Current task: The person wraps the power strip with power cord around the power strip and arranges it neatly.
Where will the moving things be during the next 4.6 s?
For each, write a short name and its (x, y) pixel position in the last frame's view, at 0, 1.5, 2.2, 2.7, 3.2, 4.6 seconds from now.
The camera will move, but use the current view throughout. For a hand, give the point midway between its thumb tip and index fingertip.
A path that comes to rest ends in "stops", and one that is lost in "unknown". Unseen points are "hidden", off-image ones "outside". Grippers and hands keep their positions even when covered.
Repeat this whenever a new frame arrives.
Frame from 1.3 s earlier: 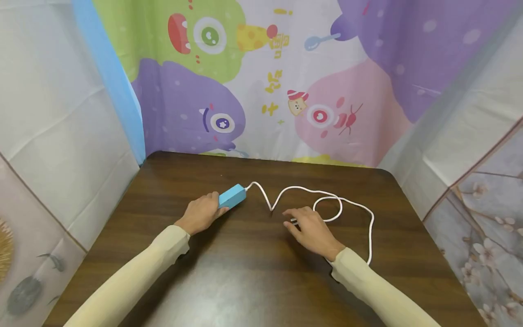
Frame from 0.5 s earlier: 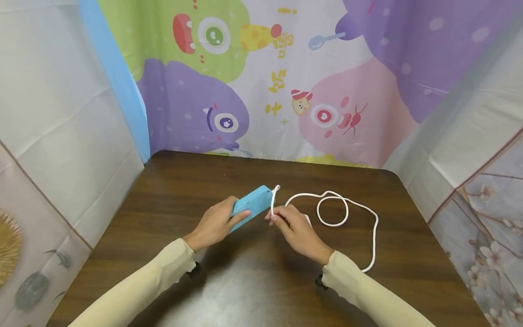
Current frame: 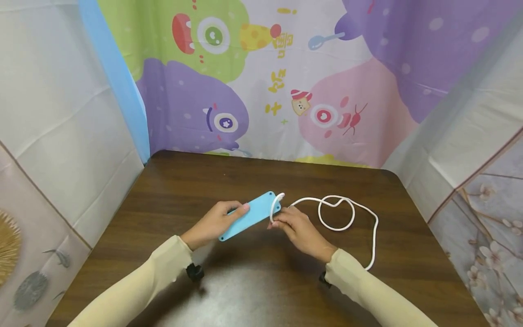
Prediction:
blue power strip with white cord: (249, 216) (256, 232) (243, 217) (241, 210) (244, 227) (250, 224)
left hand: (246, 209) (252, 229) (240, 212) (239, 204) (243, 221) (247, 224)

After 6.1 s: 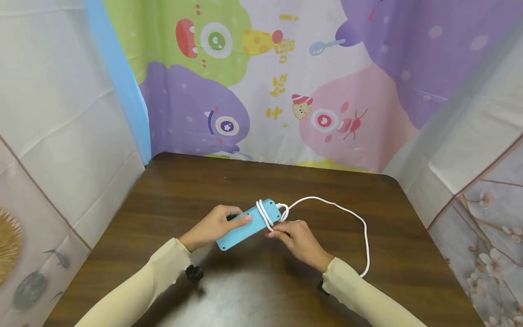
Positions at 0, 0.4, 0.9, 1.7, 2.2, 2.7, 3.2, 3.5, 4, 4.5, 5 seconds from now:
blue power strip with white cord: (248, 224) (251, 243) (250, 257) (243, 228) (245, 223) (245, 219) (249, 221) (249, 227) (252, 253) (256, 252) (255, 244)
left hand: (247, 219) (249, 238) (250, 254) (241, 228) (243, 218) (244, 214) (247, 216) (247, 222) (249, 248) (251, 251) (253, 243)

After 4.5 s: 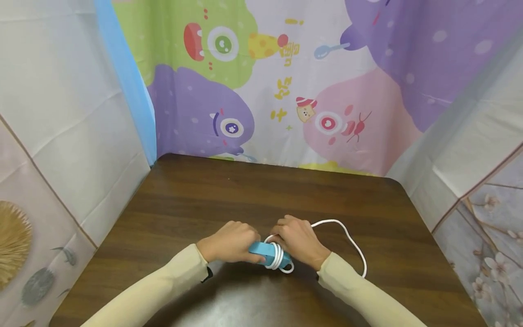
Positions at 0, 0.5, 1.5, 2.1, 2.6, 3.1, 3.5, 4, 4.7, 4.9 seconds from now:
blue power strip with white cord: (260, 253) (259, 244) (254, 221) (254, 219) (257, 226) (260, 264) (260, 256) (256, 238) (257, 217) (256, 216)
left hand: (255, 252) (257, 244) (251, 222) (253, 215) (255, 222) (257, 257) (257, 253) (254, 237) (253, 213) (253, 212)

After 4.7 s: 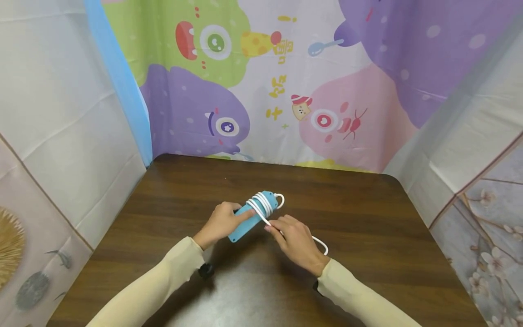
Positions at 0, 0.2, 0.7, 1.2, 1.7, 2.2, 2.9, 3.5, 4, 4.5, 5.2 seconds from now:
blue power strip with white cord: (253, 216) (252, 215) (252, 216) (256, 249) (257, 263) (259, 246) (257, 226) (258, 219) (259, 213) (266, 243) (263, 258)
left hand: (249, 213) (249, 211) (249, 212) (254, 245) (250, 256) (253, 244) (252, 228) (251, 219) (253, 210) (261, 237) (254, 251)
right hand: (265, 226) (266, 228) (269, 234) (268, 237) (262, 236) (264, 227) (266, 223) (268, 228) (271, 230) (272, 237) (265, 236)

